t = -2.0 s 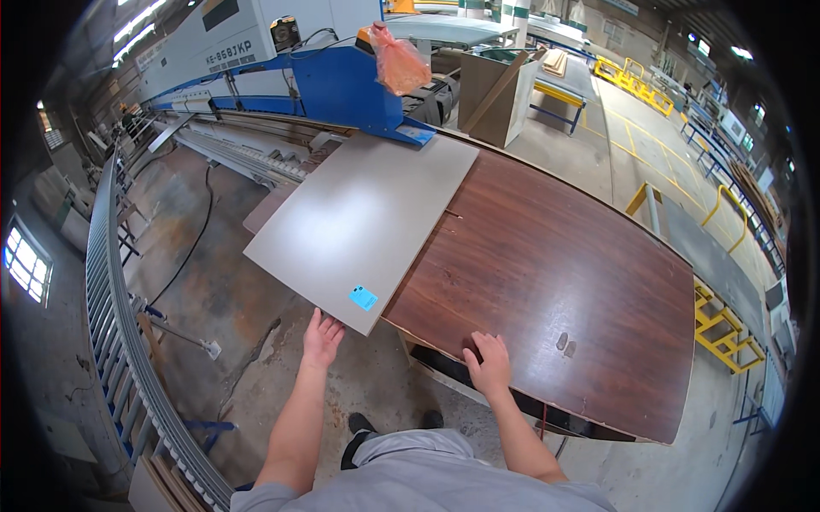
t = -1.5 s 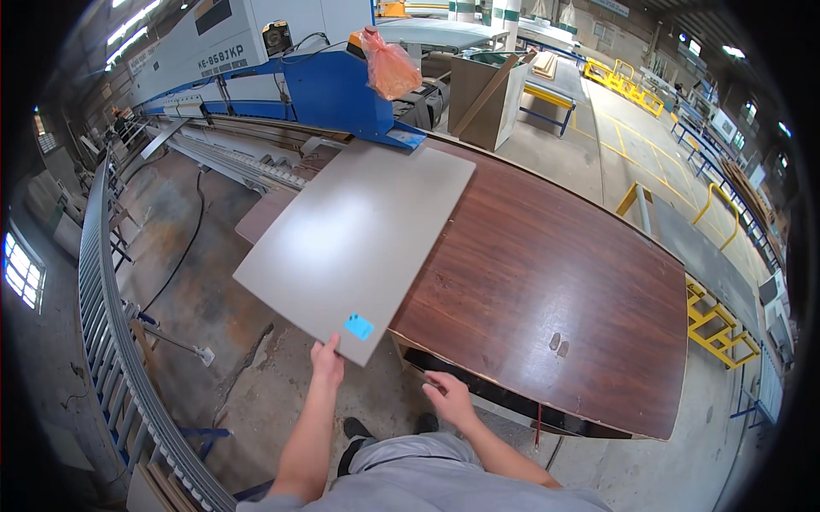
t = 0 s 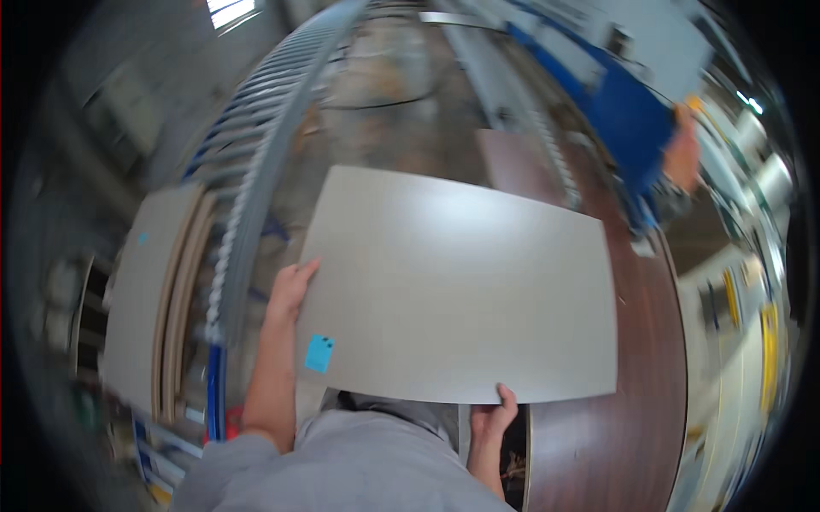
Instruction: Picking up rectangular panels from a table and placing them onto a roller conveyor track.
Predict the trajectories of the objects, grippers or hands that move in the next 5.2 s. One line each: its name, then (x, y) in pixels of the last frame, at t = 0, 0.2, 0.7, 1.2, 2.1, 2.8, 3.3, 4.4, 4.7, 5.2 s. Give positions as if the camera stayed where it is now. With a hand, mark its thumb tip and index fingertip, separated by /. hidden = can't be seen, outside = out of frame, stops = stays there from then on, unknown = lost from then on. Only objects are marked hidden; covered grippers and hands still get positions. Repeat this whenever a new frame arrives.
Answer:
wide grey panel with blue sticker: (459, 287) (384, 284) (154, 326) (111, 322) (107, 297) (110, 298) (118, 296) (135, 277) stops
left hand: (314, 261)/(318, 269) (260, 293)/(267, 299) (150, 393)/(160, 393) (137, 408)/(146, 412) (127, 378)/(134, 385) (167, 381)/(149, 374) (168, 390)/(148, 375) (206, 305)/(199, 289) (245, 277)/(224, 253) (241, 280)/(222, 251)
right hand: (502, 385)/(500, 370) (487, 374)/(479, 352) (259, 337)/(257, 316) (170, 305)/(172, 294) (153, 272)/(157, 267) (169, 321)/(166, 308) (191, 321)/(187, 307) (378, 340)/(381, 327) (519, 373)/(543, 361) (532, 350)/(562, 339)

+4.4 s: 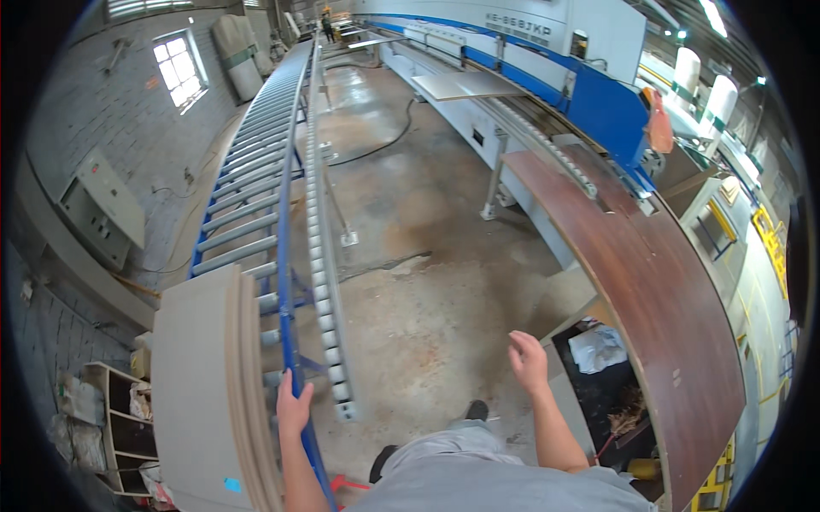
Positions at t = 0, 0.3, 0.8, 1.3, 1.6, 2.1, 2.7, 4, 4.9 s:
wide grey panel with blue sticker: (465, 86) (465, 86) (465, 86) (465, 86) (465, 86) (465, 86) (465, 86) (465, 86) (578, 208)
left hand: (310, 387)/(289, 373) (345, 344)/(312, 326) (343, 348)/(315, 324) (340, 349)/(313, 325) (341, 348)/(314, 325) (340, 348)/(314, 325) (340, 347)/(313, 325) (385, 322)/(365, 297) (545, 235)/(543, 238)
right hand: (513, 350)/(513, 338) (612, 334)/(625, 317) (613, 314)/(629, 297) (621, 310)/(631, 300) (624, 308)/(632, 301) unknown

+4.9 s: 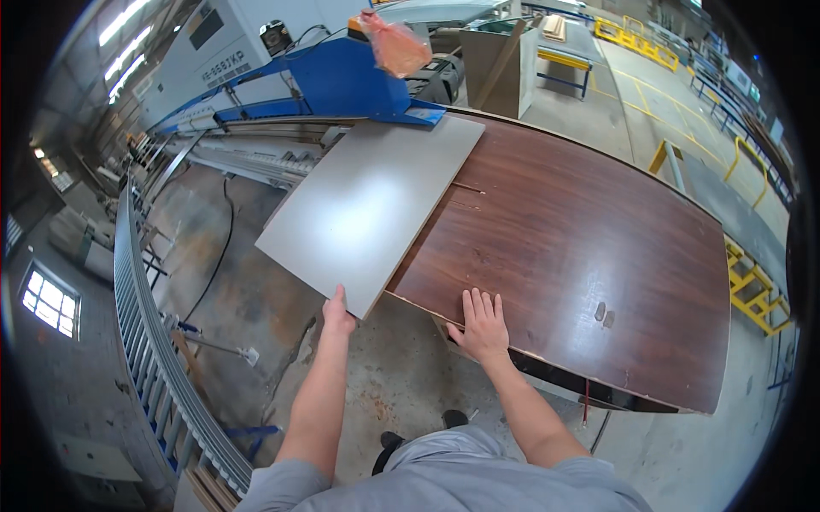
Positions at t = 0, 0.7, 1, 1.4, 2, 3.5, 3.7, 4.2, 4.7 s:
wide grey panel with blue sticker: (369, 205) (408, 260) (395, 307) (377, 335) (375, 349) outside outside stops
left hand: (339, 282)/(345, 280) (377, 359)/(376, 350) (345, 412)/(346, 404) (307, 419)/(320, 415) (267, 397)/(276, 402) outside outside outside outside
right hand: (452, 324)/(470, 291) (468, 321)/(478, 303) (488, 361)/(478, 363) (468, 345)/(461, 340) (464, 385)/(461, 372) outside outside outside outside

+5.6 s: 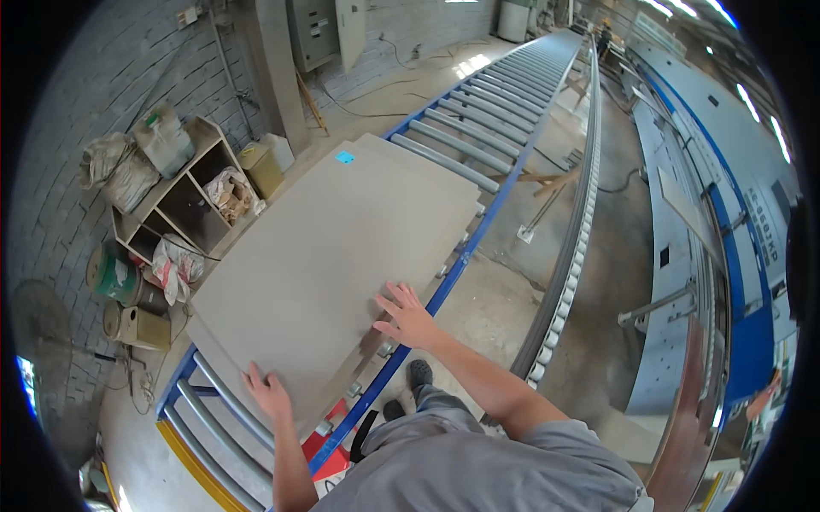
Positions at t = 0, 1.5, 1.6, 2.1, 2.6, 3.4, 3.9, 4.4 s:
left hand: (270, 374)/(250, 364) (345, 335)/(323, 309) (344, 335)/(323, 310) (344, 339)/(324, 311) (344, 340)/(324, 311) (328, 322)/(314, 303) (553, 356)/(554, 335) (639, 341)/(619, 343)
right hand: (378, 329)/(379, 298) (522, 368)/(534, 346) (523, 368)/(533, 347) (527, 372)/(533, 352) (528, 372)/(533, 353) (521, 376)/(542, 356) (572, 453)/(563, 448) (590, 485)/(583, 478)

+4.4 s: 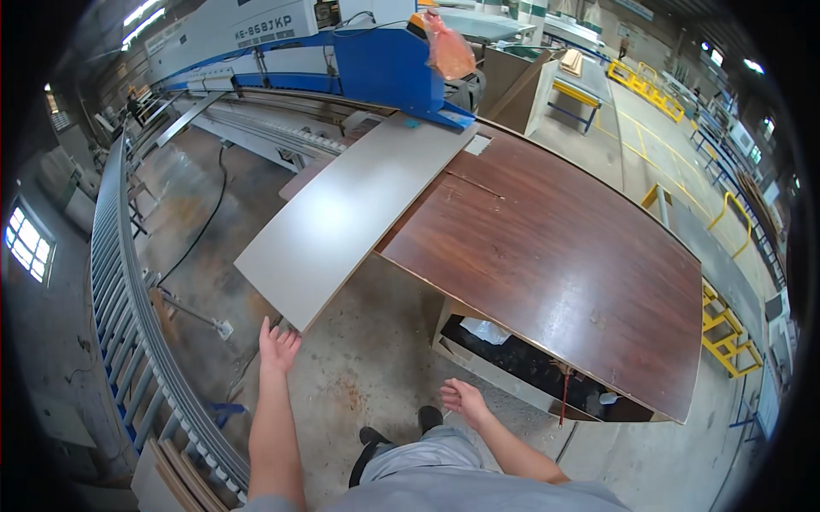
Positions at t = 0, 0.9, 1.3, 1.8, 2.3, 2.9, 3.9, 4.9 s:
narrow grey panel with blue sticker: (352, 211) (375, 257) (364, 289) (346, 340) (263, 457) outside outside outside
left hand: (266, 320)/(278, 328) (305, 384)/(306, 378) (268, 416)/(275, 415) (283, 464)/(295, 475) outside outside outside outside
right hand: (453, 382)/(444, 384) (445, 283)/(426, 289) (417, 299)/(411, 300) (427, 315)/(413, 311) (317, 430)/(296, 420) outside outside outside/(243, 507)

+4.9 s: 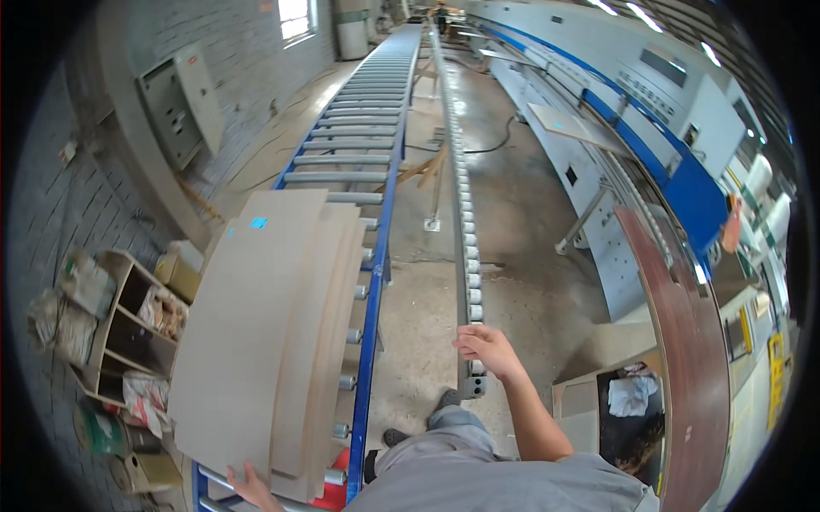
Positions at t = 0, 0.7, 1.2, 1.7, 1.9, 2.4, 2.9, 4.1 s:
narrow grey panel with blue sticker: (243, 333) (276, 263) stops
narrow grey panel with blue sticker: (573, 128) (573, 128) (573, 128) (573, 128) (573, 128) (573, 128) (573, 128) (638, 250)
left hand: (246, 464)/(228, 465) (438, 355)/(413, 337) (465, 353)/(454, 325) (458, 354)/(453, 325) (456, 354)/(452, 323) (464, 355)/(457, 326) (466, 348)/(450, 320) (582, 238)/(568, 248)
right hand: (462, 338)/(456, 334) (619, 368)/(615, 364) (658, 397)/(672, 390) (653, 401)/(671, 389) (652, 402)/(671, 390) (652, 400)/(671, 391) (647, 403)/(667, 395) (662, 370)/(668, 368)

